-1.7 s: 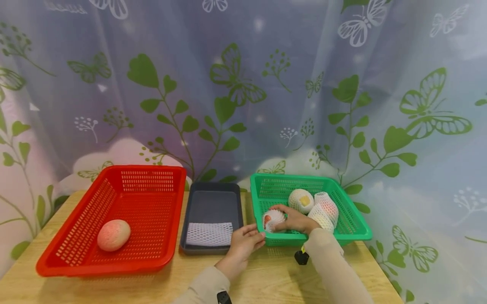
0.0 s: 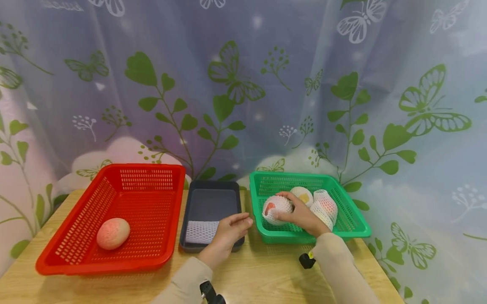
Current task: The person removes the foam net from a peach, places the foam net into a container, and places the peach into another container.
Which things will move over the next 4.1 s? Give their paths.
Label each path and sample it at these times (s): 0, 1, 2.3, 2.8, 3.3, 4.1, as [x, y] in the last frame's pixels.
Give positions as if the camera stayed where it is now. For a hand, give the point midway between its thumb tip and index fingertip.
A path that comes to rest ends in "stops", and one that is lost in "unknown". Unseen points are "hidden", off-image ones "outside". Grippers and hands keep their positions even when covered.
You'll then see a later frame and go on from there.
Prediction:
pale yellow peach: [277, 209] [252, 213] [225, 256] [223, 264] stops
white foam net: [278, 209] [252, 213] [224, 256] [221, 265] [220, 267] [220, 263]
left hand: [250, 215] [233, 206] [219, 246] [218, 256] [216, 256] [211, 248]
right hand: [273, 202] [250, 205] [226, 246] [227, 255] [227, 256] [228, 252]

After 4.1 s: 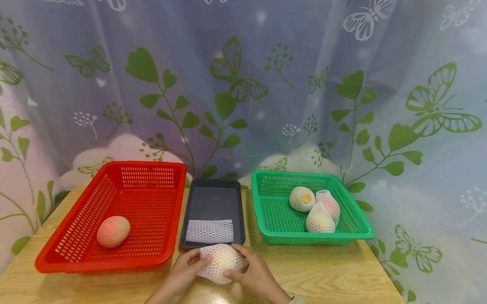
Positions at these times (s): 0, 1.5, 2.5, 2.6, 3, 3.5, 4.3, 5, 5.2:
left hand: [212, 247] [208, 228] [180, 224] [180, 224] [184, 223] [212, 234] [224, 250] stops
right hand: [229, 252] [249, 230] [274, 227] [274, 227] [269, 228] [251, 236] [229, 252] [225, 255] [224, 255]

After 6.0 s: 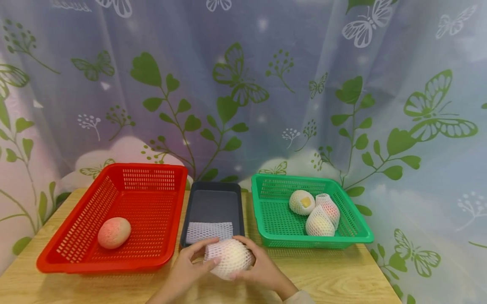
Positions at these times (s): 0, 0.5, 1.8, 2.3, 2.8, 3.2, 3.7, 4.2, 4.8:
pale yellow peach: [231, 258] [235, 249] [232, 252] [228, 252] [223, 256] [222, 257] [217, 252] [212, 247] [192, 237]
white foam net: [228, 258] [234, 249] [232, 252] [231, 252] [225, 256] [224, 258] [227, 253] [228, 249] [231, 239]
left hand: [221, 244] [211, 234] [218, 244] [217, 246] [220, 248] [220, 250] [216, 245] [212, 241] [194, 229]
right hand: [233, 248] [239, 239] [238, 241] [237, 243] [238, 245] [239, 245] [242, 242] [242, 240] [246, 230]

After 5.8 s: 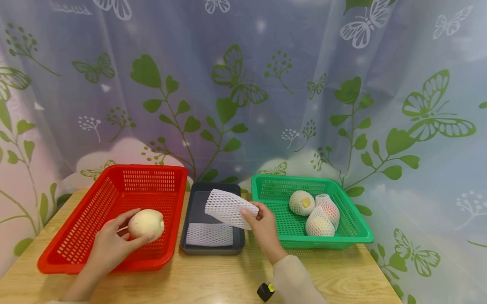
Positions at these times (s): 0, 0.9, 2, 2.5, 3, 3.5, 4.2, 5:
white foam net: [230, 209] [216, 207] [209, 215] [207, 220] [207, 221] [206, 220] [207, 218] [210, 217]
left hand: [154, 218] [154, 222] [156, 223] [154, 222] [154, 221] [153, 219] [152, 216] [163, 204]
right hand: [244, 203] [231, 199] [221, 205] [214, 215] [213, 217] [214, 214] [213, 206] [227, 192]

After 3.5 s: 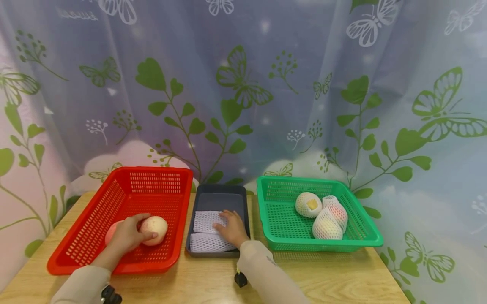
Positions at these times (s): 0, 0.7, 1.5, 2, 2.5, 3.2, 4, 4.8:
left hand: [159, 221] [158, 218] [169, 206] [200, 208] [227, 214] [255, 226] [264, 230] [265, 229]
right hand: [219, 216] [218, 208] [232, 194] [262, 192] [285, 199] [317, 207] [324, 214] [316, 220]

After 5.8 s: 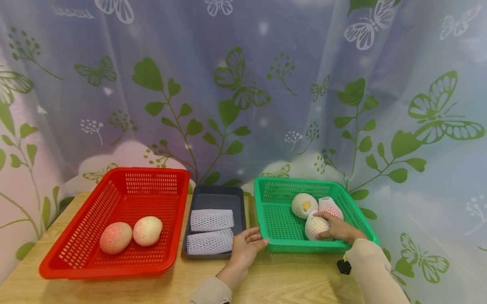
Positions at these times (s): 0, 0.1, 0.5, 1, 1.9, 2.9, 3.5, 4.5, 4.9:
peach wrapped in white foam net: [318, 227] [318, 227] [318, 227] [318, 225] [306, 214] [262, 224] [240, 239] [219, 272] [218, 273]
left hand: [263, 230] [263, 230] [263, 230] [263, 231] [258, 227] [241, 220] [227, 231] [213, 263] [214, 271]
right hand: [311, 222] [311, 221] [311, 220] [311, 217] [301, 207] [261, 216] [240, 230] [220, 261] [225, 261]

